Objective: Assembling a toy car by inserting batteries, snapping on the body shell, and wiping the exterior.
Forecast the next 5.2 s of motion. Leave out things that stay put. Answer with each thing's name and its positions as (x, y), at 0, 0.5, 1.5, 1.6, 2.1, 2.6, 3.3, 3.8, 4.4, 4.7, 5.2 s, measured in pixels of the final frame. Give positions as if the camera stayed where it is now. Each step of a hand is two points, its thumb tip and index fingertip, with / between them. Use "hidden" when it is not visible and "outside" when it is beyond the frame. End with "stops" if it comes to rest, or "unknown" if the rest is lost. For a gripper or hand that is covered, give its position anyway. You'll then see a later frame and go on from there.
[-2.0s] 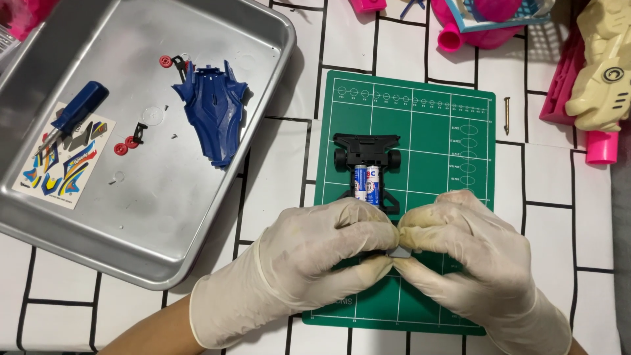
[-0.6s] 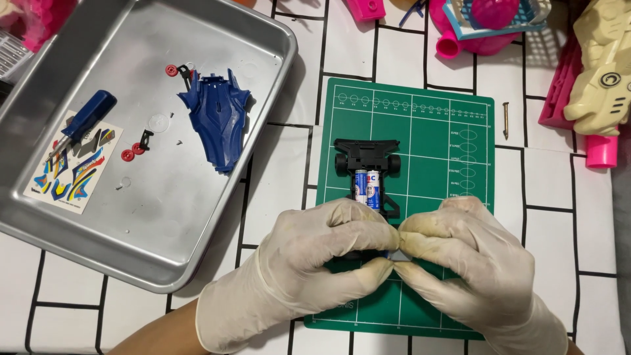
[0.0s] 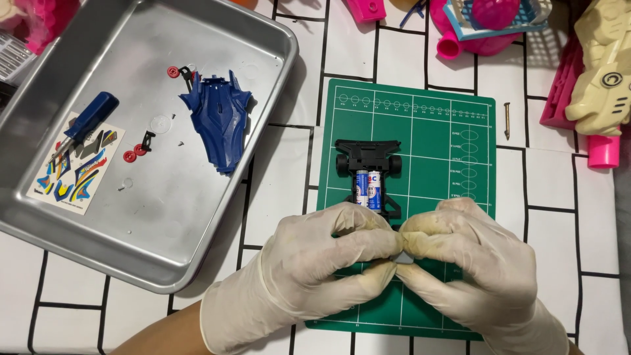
black toy car chassis: (369, 187) (369, 187) (369, 187) (369, 187) (369, 187) (369, 187) (369, 187) (369, 187) (375, 205) (387, 195) (384, 201)
small silver and blue motor: (401, 257) (398, 249) (383, 218) (373, 225) (362, 230) (361, 232) (364, 233) (367, 234) (371, 234) (375, 227) (377, 235)
blue and white AA battery: (362, 189) (362, 189) (362, 189) (362, 189) (362, 189) (362, 189) (362, 189) (362, 189) (368, 196) (378, 185) (374, 199)
blue and white AA battery: (375, 190) (375, 190) (375, 190) (375, 190) (375, 190) (375, 190) (375, 190) (375, 190) (381, 197) (394, 188) (390, 201)
left hand: (393, 254)/(400, 247) (388, 257)/(392, 215) (349, 199)/(358, 178) (349, 211)/(349, 196) (355, 223)/(347, 214) (358, 225)/(343, 221) (356, 227)/(334, 225) (354, 221)/(338, 185) (372, 244)/(347, 175) (385, 246)/(362, 165) (388, 242)/(384, 210)
right hand: (385, 255)/(406, 246) (384, 251)/(403, 233) (384, 217)/(389, 205) (374, 229)/(376, 212) (363, 233)/(364, 222) (374, 231)/(366, 227) (374, 240)/(361, 230) (413, 208)/(401, 182) (395, 217)/(402, 207) (408, 212)/(441, 214) (406, 219)/(440, 226)

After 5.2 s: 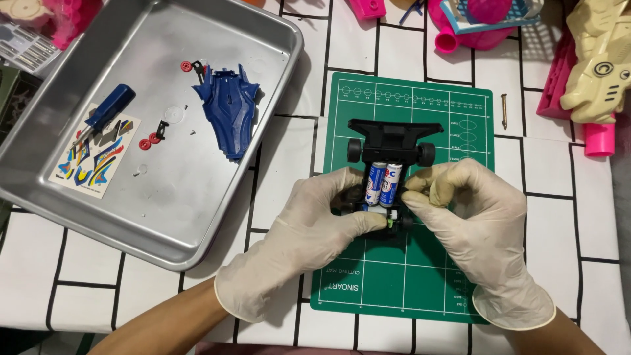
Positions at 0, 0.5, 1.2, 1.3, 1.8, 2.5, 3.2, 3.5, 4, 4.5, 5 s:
black toy car chassis: (385, 181) (386, 180) (385, 183) (385, 182) (381, 186) (381, 187) (381, 188) (381, 188) (375, 176) stops
small silver and blue motor: (378, 212) (380, 210) (381, 216) (380, 217) (378, 223) (378, 224) (377, 226) (377, 225) (375, 214) stops
blue and white AA battery: (375, 183) (377, 182) (375, 188) (376, 186) (373, 184) (372, 185) (372, 185) (372, 185) (366, 176) stops
blue and white AA battery: (390, 185) (393, 182) (392, 185) (393, 184) (388, 185) (388, 187) (388, 188) (388, 188) (382, 177) stops
left hand: (389, 220)/(384, 192) (392, 223)/(389, 189) (397, 229)/(393, 197) (394, 213)/(390, 190) (385, 198)/(375, 198) (385, 199)/(376, 199) (384, 199)/(378, 197) (385, 199)/(375, 199) (379, 189)/(373, 195) (378, 191)/(370, 186) (379, 196)/(371, 187)
right hand: (405, 199)/(437, 204) (411, 197)/(450, 205) (410, 197)/(448, 209) (411, 195)/(450, 207) (407, 201)/(445, 211) (406, 203)/(445, 213) (406, 205)/(445, 215) (407, 204)/(446, 214) (379, 224)/(410, 180) (368, 226)/(409, 180) (368, 226)/(411, 185)

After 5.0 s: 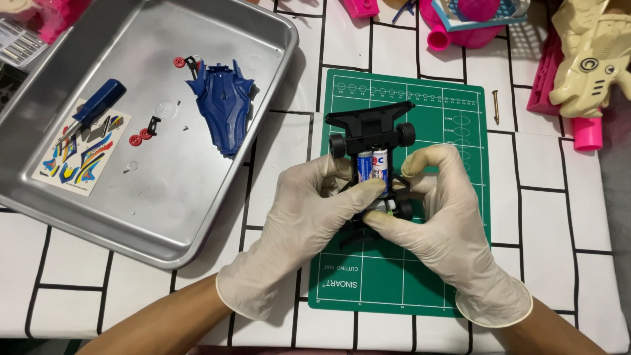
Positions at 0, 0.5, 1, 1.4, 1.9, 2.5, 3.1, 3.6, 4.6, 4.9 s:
black toy car chassis: (373, 171) (371, 172) (371, 173) (372, 173) (374, 172) (376, 175) (400, 197) (402, 203) stops
small silver and blue motor: (377, 206) (376, 207) (375, 207) (376, 208) (378, 208) (379, 209) (390, 239) (398, 235) stops
blue and white AA battery: (365, 170) (363, 171) (364, 170) (365, 170) (366, 170) (367, 172) (391, 197) (393, 203) stops
blue and white AA battery: (380, 170) (378, 169) (379, 171) (380, 171) (381, 171) (383, 173) (407, 201) (409, 206) stops
left hand: (378, 185)/(369, 178) (378, 184)/(370, 180) (378, 185)/(371, 179) (379, 185)/(371, 180) (380, 186)/(371, 183) (384, 188)/(375, 184) (403, 215)/(399, 209) (408, 246)/(401, 213) (407, 246)/(399, 212) (409, 249)/(397, 219)
right hand: (367, 217)/(410, 174) (367, 217)/(406, 174) (365, 218)/(406, 176) (367, 218)/(409, 179) (367, 219)/(410, 180) (368, 220)/(407, 173) (424, 175)/(416, 139) (417, 172)/(423, 157) (428, 169)/(419, 157) (429, 167)/(417, 159)

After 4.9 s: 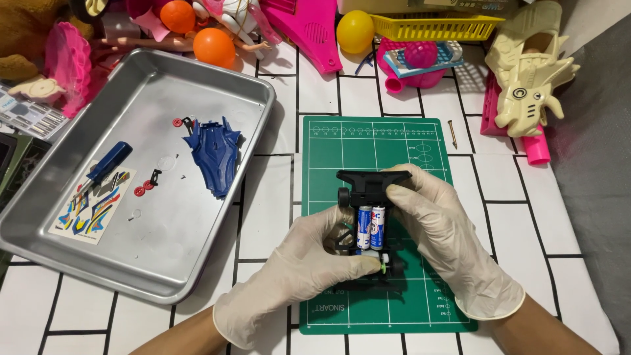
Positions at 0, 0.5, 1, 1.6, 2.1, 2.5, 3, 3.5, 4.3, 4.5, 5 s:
black toy car chassis: (372, 227) (374, 229) (375, 230) (375, 229) (373, 231) (373, 232) (336, 189) (353, 206) (358, 215) (359, 212) (363, 223)
small silver and blue motor: (370, 254) (373, 256) (374, 258) (374, 257) (373, 264) (373, 264) (342, 219) (356, 235) (360, 235) (360, 231) (361, 236)
blue and white AA battery: (364, 228) (366, 229) (368, 231) (368, 229) (366, 228) (367, 228) (327, 186) (347, 206) (348, 222) (347, 220) (355, 227)
blue and white AA battery: (378, 228) (380, 230) (381, 231) (381, 229) (379, 230) (380, 230) (341, 183) (360, 202) (364, 213) (363, 207) (371, 216)
left hand: (379, 263)/(369, 238) (382, 264)/(370, 241) (384, 267)/(371, 243) (381, 268)/(376, 238) (376, 244)/(372, 236) (376, 248)/(373, 234) (340, 201)/(337, 189) (364, 228)/(356, 204) (363, 252)/(353, 219) (363, 248)/(355, 215) (366, 258)/(351, 235)
right hand: (389, 189)/(380, 183) (387, 191)/(380, 182) (383, 190)/(374, 185) (384, 189)/(376, 181) (380, 191)/(370, 184) (379, 191)/(369, 184) (370, 217)/(359, 188) (361, 218)/(361, 179) (356, 222)/(354, 193) (358, 220)/(350, 178) (364, 226)/(346, 179)

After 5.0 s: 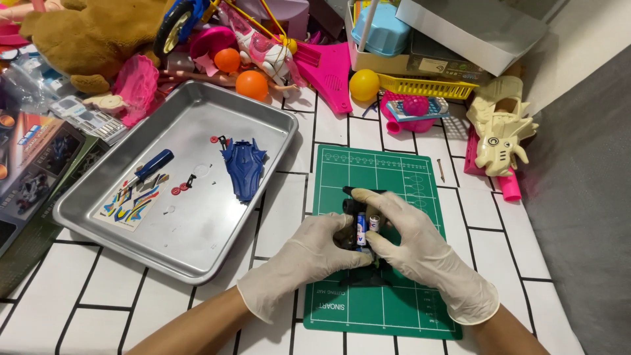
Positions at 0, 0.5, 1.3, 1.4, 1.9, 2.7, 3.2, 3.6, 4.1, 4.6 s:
blue and white AA battery: (361, 229) (357, 224) (366, 224) (361, 211) (346, 208) hidden hidden (128, 199) stops
blue and white AA battery: (374, 224) (370, 220) (374, 214) (373, 211) (358, 203) (181, 209) hidden hidden hidden (209, 206)
blue toy car body shell: (244, 168) (244, 168) (244, 168) (244, 168) (244, 168) (244, 168) (244, 168) (252, 165) (254, 150) (361, 202)
left hand: (367, 262)/(355, 243) (365, 248)/(344, 220) (362, 213)/(368, 199) (374, 227)/(372, 198) (361, 218)/(362, 196) (183, 193)/(171, 199) (171, 186)/(164, 164) (251, 186)/(235, 145) (236, 163)/(239, 141) (343, 203)/(343, 184)
right hand: (367, 233)/(355, 192) (365, 221)/(361, 203) (366, 220)/(363, 197) (364, 217)/(365, 195) (385, 206)/(382, 194) (393, 201)/(386, 195) (397, 196)/(391, 191) (398, 193)/(393, 189) (400, 193)/(394, 188) (398, 206)/(367, 196)

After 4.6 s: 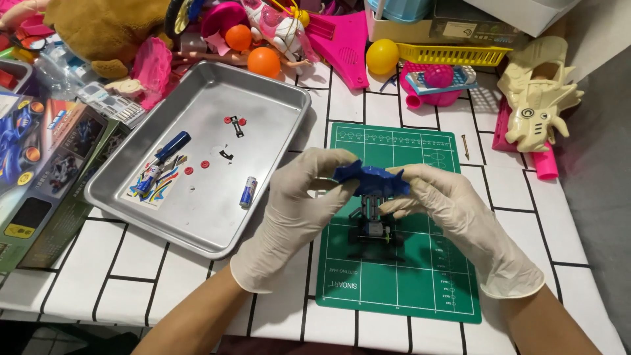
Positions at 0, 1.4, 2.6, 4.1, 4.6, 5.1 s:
black toy car chassis: (375, 219) (375, 219) (375, 216) (381, 204) (395, 208) (381, 204)
blue toy car body shell: (373, 180) (379, 188) (375, 211) (380, 209) (388, 219) (378, 208)
left hand: (353, 181)/(353, 162) (371, 201)/(374, 177) (364, 251)/(366, 205) (382, 227)/(373, 169) (393, 241)/(385, 221) (384, 221)/(376, 203)
right hand: (413, 184)/(382, 175) (408, 188)/(393, 176) (386, 196)/(373, 173) (385, 242)/(408, 161) (394, 232)/(421, 165) (401, 221)/(416, 129)

